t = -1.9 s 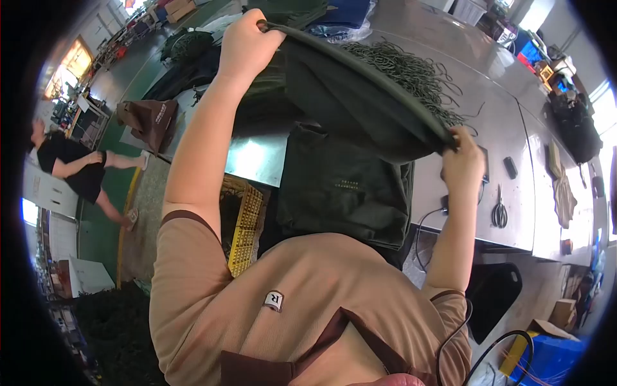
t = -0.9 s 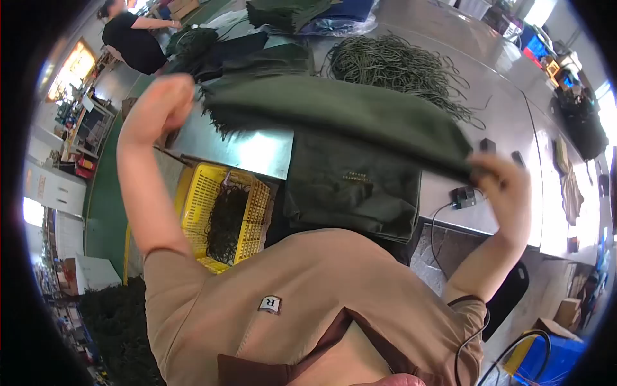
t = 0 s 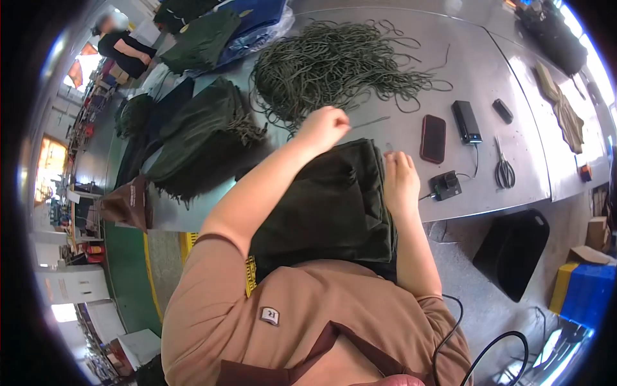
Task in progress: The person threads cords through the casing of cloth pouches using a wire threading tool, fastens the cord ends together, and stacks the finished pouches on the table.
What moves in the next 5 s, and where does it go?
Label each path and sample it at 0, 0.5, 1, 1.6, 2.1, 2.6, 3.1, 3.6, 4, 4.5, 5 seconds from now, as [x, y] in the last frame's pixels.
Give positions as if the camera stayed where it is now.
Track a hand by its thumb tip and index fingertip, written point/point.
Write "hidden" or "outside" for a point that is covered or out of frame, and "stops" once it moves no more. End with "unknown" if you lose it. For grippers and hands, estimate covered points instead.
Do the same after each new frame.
dark green cloth pouch: [313, 198] [313, 198] [313, 198] [313, 198] [313, 198] [313, 198] [313, 198] [322, 214] [316, 209] [294, 209] [285, 208]
olive green drawstring cord: [366, 123] [391, 100] [320, 151] [313, 164] [308, 164] [308, 178] [349, 218] [364, 239] [278, 252] [359, 225] hidden
metal wire threading tool: [389, 150] [410, 141] [362, 170] [356, 183] [347, 188] [338, 169] [472, 158] [358, 196] [348, 204] [362, 217] [349, 225]
left hand: [345, 129]/[342, 123] [389, 106]/[388, 103] [341, 170]/[344, 172] [339, 185]/[344, 185] [336, 186]/[341, 183] [334, 201]/[327, 204] [318, 234]/[320, 229] [345, 168]/[343, 165] [340, 165]/[334, 163] [344, 229]/[346, 216] [342, 228]/[345, 213]
right hand: [383, 161]/[390, 160] [412, 147]/[396, 152] [373, 182]/[372, 183] [367, 198]/[366, 196] [357, 200]/[358, 197] [354, 179]/[352, 179] [485, 156]/[477, 160] [367, 203]/[361, 202] [353, 208]/[351, 208] [371, 222]/[367, 216] [359, 231]/[360, 228]

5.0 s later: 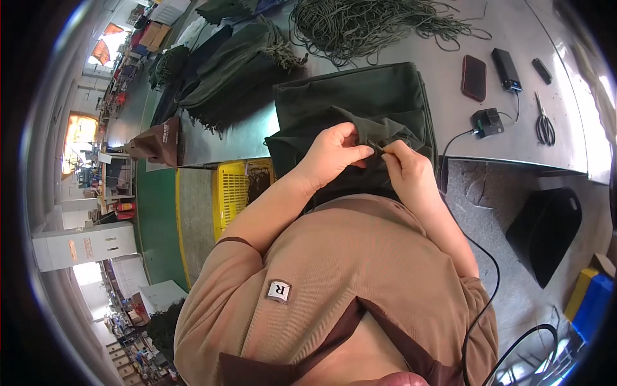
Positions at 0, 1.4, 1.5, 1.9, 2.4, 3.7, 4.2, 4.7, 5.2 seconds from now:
dark green cloth pouch: [313, 135] [329, 148] [311, 150] [330, 159] [320, 165] [343, 138] [282, 57] [319, 52] [341, 81]
olive green drawstring cord: hidden hidden hidden hidden [317, 212] hidden [301, 173] [428, 75] [402, 135]
metal wire threading tool: [378, 148] hidden hidden hidden hidden hidden hidden hidden [405, 133]
left hand: [370, 149]/[374, 135] [397, 145]/[401, 157] [372, 123]/[383, 131] [339, 141]/[349, 137] [294, 129]/[296, 126] [298, 82]/[323, 82] [351, 0]/[339, 21] [368, 84]/[367, 80] [392, 130]/[387, 126]
right hand: [388, 156]/[389, 153] [420, 175]/[413, 157] [408, 172]/[403, 151] [371, 173]/[347, 144] [367, 163]/[341, 151] [381, 156]/[366, 132] outside [533, 39]/[515, 23] [413, 142]/[411, 138]

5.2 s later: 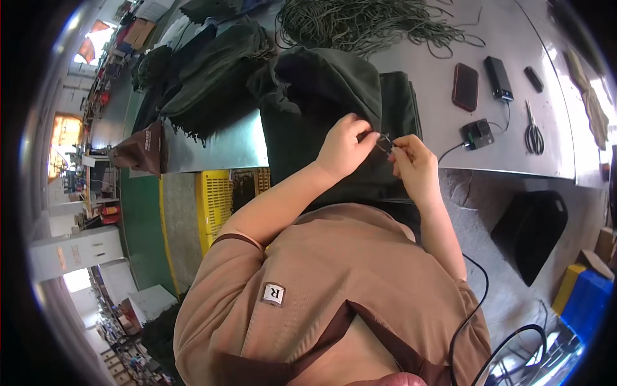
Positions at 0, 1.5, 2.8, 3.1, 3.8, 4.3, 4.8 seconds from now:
dark green cloth pouch: [323, 87] [298, 100] [248, 175] [243, 184] [245, 176] [232, 163] [265, 140]
olive green drawstring cord: [386, 143] [386, 139] hidden hidden hidden [334, 101] [339, 108]
metal wire threading tool: [389, 141] [426, 169] hidden hidden hidden [338, 95] [349, 66]
left hand: [375, 138]/[370, 133] [354, 107]/[353, 123] [295, 123]/[300, 112] [304, 120]/[312, 104] [269, 113]/[304, 103] [332, 124]/[338, 134] [335, 140]/[336, 135]
right hand: [397, 150]/[395, 145] [431, 175]/[428, 170] [378, 156]/[356, 143] [382, 156]/[361, 145] [382, 163]/[366, 144] [343, 90]/[338, 94] [352, 62]/[348, 61]

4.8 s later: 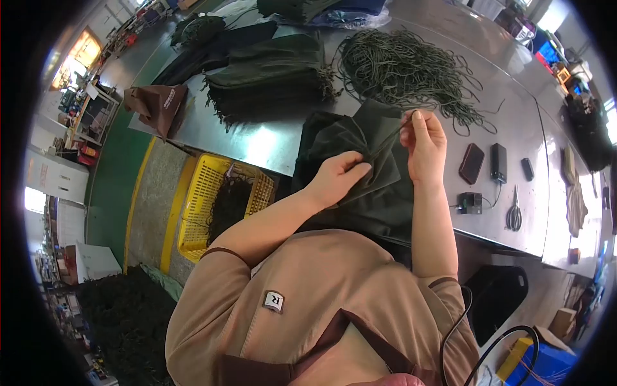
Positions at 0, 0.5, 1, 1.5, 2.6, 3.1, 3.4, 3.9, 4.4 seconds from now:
dark green cloth pouch: [355, 143] [358, 142] [353, 146] [363, 152] stops
olive green drawstring cord: [388, 145] [384, 150] [395, 169] [404, 168] [381, 170] [364, 155] [357, 153] [378, 149] [381, 168]
metal wire threading tool: [409, 115] [414, 128] [423, 156] [425, 149] hidden [412, 170] stops
left hand: [366, 170]/[366, 166] [369, 171]/[367, 173] [378, 178]/[373, 176] [384, 185]/[381, 186] [369, 169]/[371, 173] [345, 117]/[352, 118] [336, 110]/[342, 111] [375, 136]/[384, 136] [378, 145]/[384, 148]
right hand: [416, 113]/[412, 111] [400, 138]/[396, 137] [427, 158]/[422, 161] [427, 154]/[422, 154] [384, 134]/[377, 136] [381, 178]/[378, 184] [382, 179]/[378, 183] [381, 157]/[377, 158] [391, 162]/[391, 152]

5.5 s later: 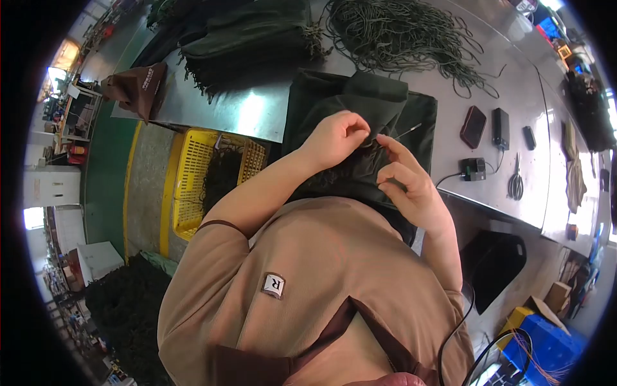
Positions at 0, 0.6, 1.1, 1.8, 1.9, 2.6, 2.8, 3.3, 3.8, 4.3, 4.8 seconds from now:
olive green drawstring cord: [372, 145] [358, 146] [353, 157] [370, 145] [368, 143] [371, 151] [373, 152] [371, 157] [370, 156] [374, 153] [376, 148]
left hand: [367, 137]/[371, 135] [356, 167]/[354, 169] [350, 163]/[351, 164] [356, 156]/[360, 150] [358, 155]/[360, 150] [367, 163]/[371, 159] [370, 164]/[375, 159] [364, 159]/[364, 158] [362, 161]/[361, 157] [362, 170]/[357, 164] [363, 163]/[369, 152]
right hand: [386, 187]/[382, 182] [363, 182]/[358, 178] [365, 171]/[362, 168] [372, 157]/[371, 155] [374, 154]/[373, 151] [375, 156]/[375, 153] [377, 157]/[377, 157] [371, 167]/[369, 162] [373, 164]/[371, 163] [372, 166]/[369, 165] [378, 166]/[377, 165]

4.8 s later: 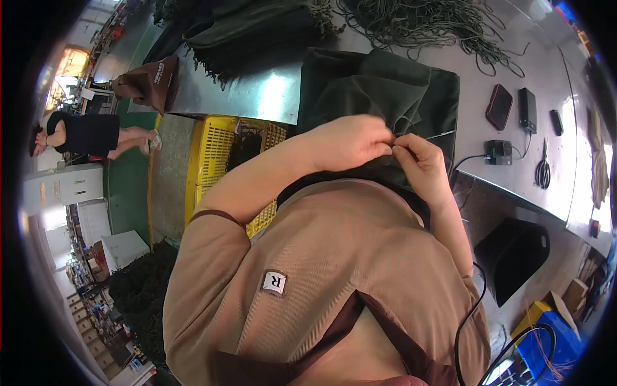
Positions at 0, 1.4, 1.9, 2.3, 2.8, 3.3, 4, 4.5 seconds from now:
dark green cloth pouch: [378, 98] [487, 32] [399, 68] [368, 72] outside [250, 13] [248, 7] [259, 18]
right hand: [399, 149]/[399, 148] [510, 88]/[536, 85] [478, 115]/[487, 94] [507, 124]/[497, 87] outside [314, 7]/[309, 3] outside outside

